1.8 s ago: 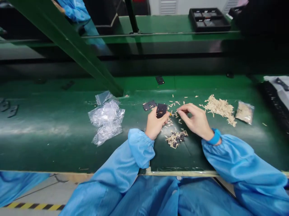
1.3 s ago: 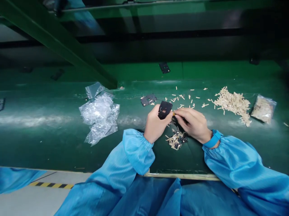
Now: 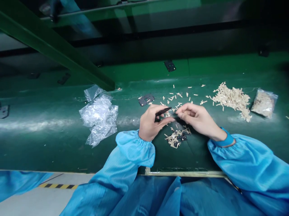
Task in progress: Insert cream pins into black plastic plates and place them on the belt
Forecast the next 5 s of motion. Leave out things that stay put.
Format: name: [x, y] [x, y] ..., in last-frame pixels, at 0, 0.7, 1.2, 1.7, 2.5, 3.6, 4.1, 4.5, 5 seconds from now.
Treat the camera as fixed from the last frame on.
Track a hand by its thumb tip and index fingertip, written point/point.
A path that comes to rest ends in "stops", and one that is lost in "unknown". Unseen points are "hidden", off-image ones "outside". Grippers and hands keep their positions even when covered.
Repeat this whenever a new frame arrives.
black plastic plate: [163, 112] [163, 106] [167, 112] [166, 112] [166, 114] [167, 111] [180, 108] [176, 109] [166, 111]
left hand: [175, 120]/[166, 108] [165, 107]/[168, 107] [170, 112]/[171, 117] [170, 112]/[171, 116] [172, 112]/[172, 116] [170, 110]/[171, 107] [172, 111]/[173, 112] [170, 109]/[168, 108] [168, 109]/[168, 105]
right hand: [179, 113]/[178, 115] [178, 117]/[182, 118] [177, 122]/[181, 122] [177, 123]/[180, 122] [178, 123]/[179, 122] [177, 116]/[179, 119] [179, 119]/[178, 119] [169, 125]/[174, 118] [176, 115]/[177, 116]

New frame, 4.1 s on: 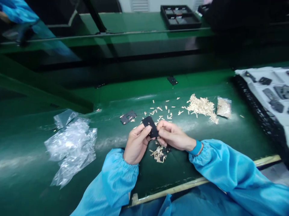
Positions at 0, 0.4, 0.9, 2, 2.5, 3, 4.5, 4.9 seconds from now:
black plastic plate: [150, 127] [151, 128] [139, 132] [138, 132] [156, 91] stops
black plastic plate: [173, 80] [173, 80] [173, 80] [173, 80] [173, 80] [173, 81] [153, 126] [153, 129]
left hand: [151, 127]/[152, 128] [149, 125]/[148, 124] [148, 125]/[148, 121] [148, 125]/[149, 122] [147, 123]/[150, 119] [146, 122]/[150, 119] [159, 135]/[153, 129] [159, 135]/[156, 132]
right hand: [157, 134]/[159, 134] [150, 141]/[155, 133] [156, 130]/[158, 130] [155, 134]/[157, 132] [178, 81]/[179, 83] [179, 86]/[177, 89] [160, 131]/[162, 131] [160, 129]/[161, 128]

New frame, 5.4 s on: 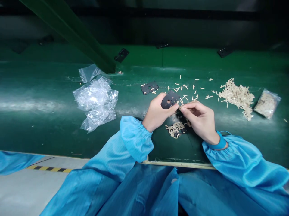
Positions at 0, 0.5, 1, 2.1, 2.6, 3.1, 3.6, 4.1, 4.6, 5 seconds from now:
left hand: [179, 106]/[175, 101] [177, 106]/[173, 101] [177, 107]/[173, 102] [179, 107]/[175, 102] [179, 107]/[176, 103] [181, 111]/[176, 96] [183, 118]/[177, 97] [171, 98]/[171, 95] [174, 101]/[171, 97] [174, 102]/[173, 95]
right hand: [182, 109]/[181, 109] [180, 110]/[180, 111] [179, 110]/[180, 111] [181, 109]/[182, 111] [182, 112]/[180, 110] [197, 98]/[196, 101] [184, 116]/[185, 122] [185, 111]/[189, 113] stops

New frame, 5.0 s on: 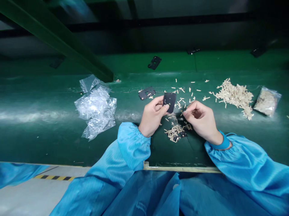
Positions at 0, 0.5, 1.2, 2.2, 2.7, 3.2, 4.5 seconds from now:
black plastic plate: [169, 102] [171, 106] [172, 107] [173, 108] [173, 107] [174, 107] [170, 105]
left hand: [171, 106]/[169, 99] [172, 109]/[169, 107] [172, 111]/[171, 108] [172, 110]/[172, 107] [173, 110]/[172, 107] [174, 110]/[173, 107] [173, 107]/[168, 105]
right hand: [182, 113]/[187, 115] [180, 117]/[185, 119] [179, 118]/[184, 120] [179, 118]/[183, 120] [179, 118]/[183, 120] [179, 119]/[183, 120] [182, 109]/[184, 113]

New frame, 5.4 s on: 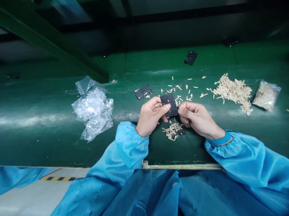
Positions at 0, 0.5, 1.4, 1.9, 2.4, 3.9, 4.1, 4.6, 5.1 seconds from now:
black plastic plate: [169, 105] [169, 105] [165, 102] [167, 104] [168, 105] [170, 107] [171, 109] [169, 107] [228, 39]
left hand: [171, 106]/[168, 106] [171, 105]/[169, 105] [169, 103]/[161, 101] [171, 105]/[160, 104] [171, 105]/[160, 107] [173, 108]/[162, 107] [175, 110]/[162, 109] [175, 107]/[163, 107] [153, 68]/[156, 68]
right hand: [177, 110]/[181, 114] [178, 111]/[181, 115] [182, 101]/[180, 110] [181, 106]/[185, 113] [180, 107]/[184, 114] [182, 112]/[182, 113] [181, 112]/[182, 113] [178, 109]/[180, 111] [183, 100]/[179, 100]

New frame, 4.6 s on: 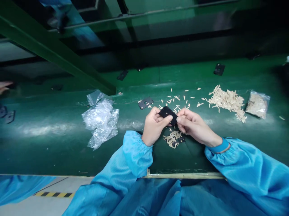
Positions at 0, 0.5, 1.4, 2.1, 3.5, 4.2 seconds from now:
black plastic plate: [168, 116] [213, 61] stops
black plastic plate: [141, 67] [141, 67] [163, 111] [143, 106] [148, 114] [149, 115]
left hand: [173, 116]/[163, 116] [154, 82]/[157, 82] [163, 106]/[157, 103] [142, 97]/[145, 95] [154, 103]/[155, 98] [154, 104]/[155, 99]
right hand: [177, 118]/[179, 119] [181, 110]/[178, 110] [175, 128]/[177, 128] [167, 138]/[158, 135] [184, 128]/[184, 126] [190, 131]/[189, 131]

